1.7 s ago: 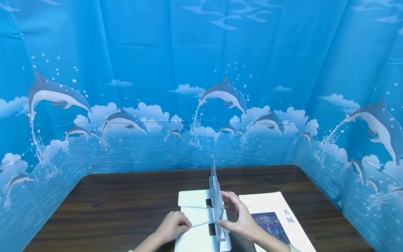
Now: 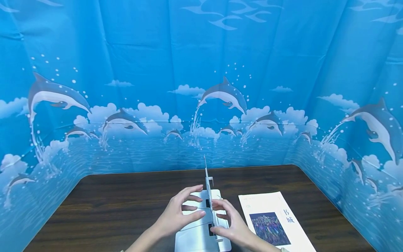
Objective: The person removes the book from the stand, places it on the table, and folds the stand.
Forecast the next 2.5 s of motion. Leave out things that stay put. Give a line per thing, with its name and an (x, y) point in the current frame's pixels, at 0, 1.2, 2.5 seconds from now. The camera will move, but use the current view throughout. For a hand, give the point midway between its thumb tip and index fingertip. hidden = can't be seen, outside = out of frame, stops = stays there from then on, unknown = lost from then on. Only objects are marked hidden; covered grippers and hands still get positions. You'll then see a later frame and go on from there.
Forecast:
white folding book stand: (206, 215) (202, 212) (196, 212)
left hand: (200, 198) (191, 202) (165, 217)
right hand: (206, 213) (199, 218) (194, 231)

